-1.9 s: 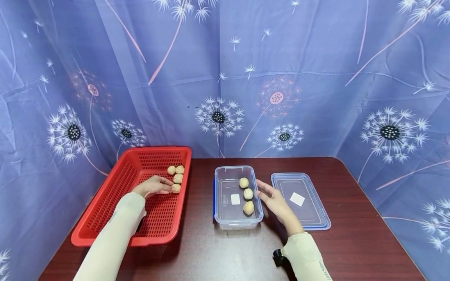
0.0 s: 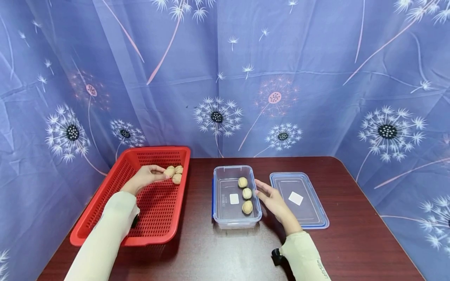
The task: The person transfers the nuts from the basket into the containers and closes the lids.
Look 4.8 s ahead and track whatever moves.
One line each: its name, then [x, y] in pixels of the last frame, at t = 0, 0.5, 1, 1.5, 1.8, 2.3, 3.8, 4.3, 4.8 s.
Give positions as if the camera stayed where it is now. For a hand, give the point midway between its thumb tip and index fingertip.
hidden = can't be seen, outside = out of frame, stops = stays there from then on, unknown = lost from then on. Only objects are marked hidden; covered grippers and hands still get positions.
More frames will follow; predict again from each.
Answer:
light brown walnut: [168, 173] [174, 164] [185, 158] [204, 155] [219, 155] [235, 166] [238, 191] stops
left hand: [170, 174] [174, 166] [186, 160] [205, 157] [221, 157] [237, 169] [238, 177] [232, 156] [213, 143]

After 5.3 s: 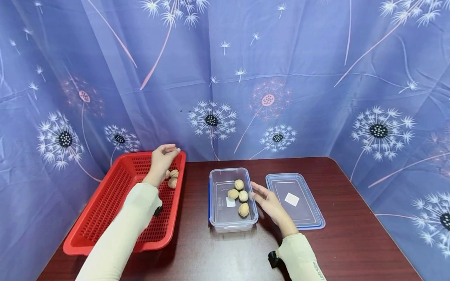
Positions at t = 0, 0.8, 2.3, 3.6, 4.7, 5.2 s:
light brown walnut: [167, 174] [167, 174] [167, 175] [160, 160] [178, 145] [194, 137]
left hand: [180, 148] [164, 169] [168, 177] [162, 161] [181, 145] [197, 137]

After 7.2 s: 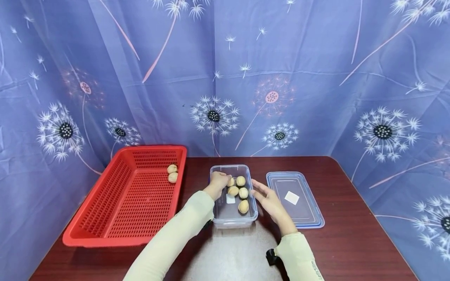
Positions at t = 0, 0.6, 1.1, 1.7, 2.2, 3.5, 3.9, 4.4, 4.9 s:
light brown walnut: [231, 182] [219, 182] stops
left hand: [233, 176] [228, 160] [218, 143] [186, 137] [168, 152] [175, 171] [176, 171] [172, 167] [172, 159]

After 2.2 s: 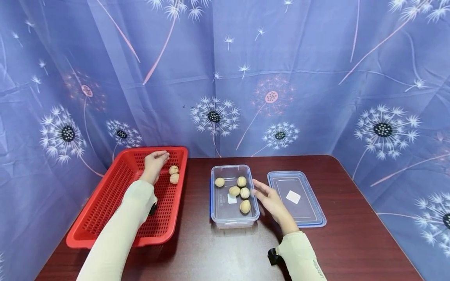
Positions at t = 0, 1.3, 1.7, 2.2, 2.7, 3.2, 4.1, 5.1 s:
light brown walnut: [174, 170] [176, 170] [176, 170] [173, 167] [172, 161] [171, 153] [177, 140] [214, 138]
left hand: [169, 153] [176, 172] [177, 172] [173, 167] [173, 160] [172, 153] [179, 140] [215, 137]

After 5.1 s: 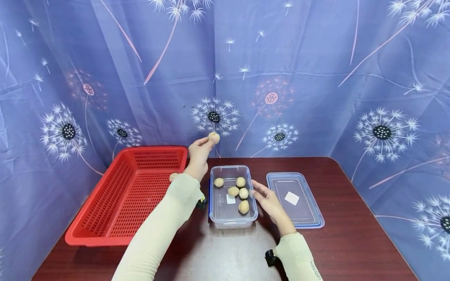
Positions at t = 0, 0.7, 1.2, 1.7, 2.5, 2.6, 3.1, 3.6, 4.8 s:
light brown walnut: [214, 138] [225, 163] [232, 181] [236, 191] [228, 200] stops
left hand: [215, 137] [227, 163] [233, 182] [238, 192] [237, 175] [235, 168] [197, 146] [173, 159] [176, 179]

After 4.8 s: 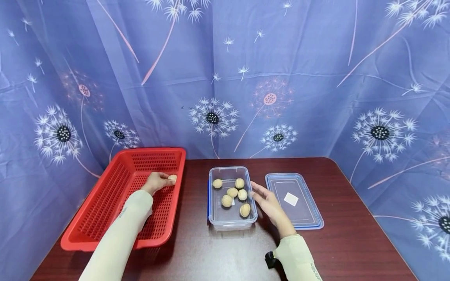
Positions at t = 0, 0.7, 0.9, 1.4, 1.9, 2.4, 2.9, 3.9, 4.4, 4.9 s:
light brown walnut: [172, 180] [170, 174] [171, 169] [167, 160] [173, 150] [196, 141] [221, 142] [230, 172] [231, 178] [229, 182]
left hand: [174, 180] [171, 175] [171, 171] [169, 161] [175, 150] [200, 141] [224, 143] [233, 172] [233, 176] [228, 174]

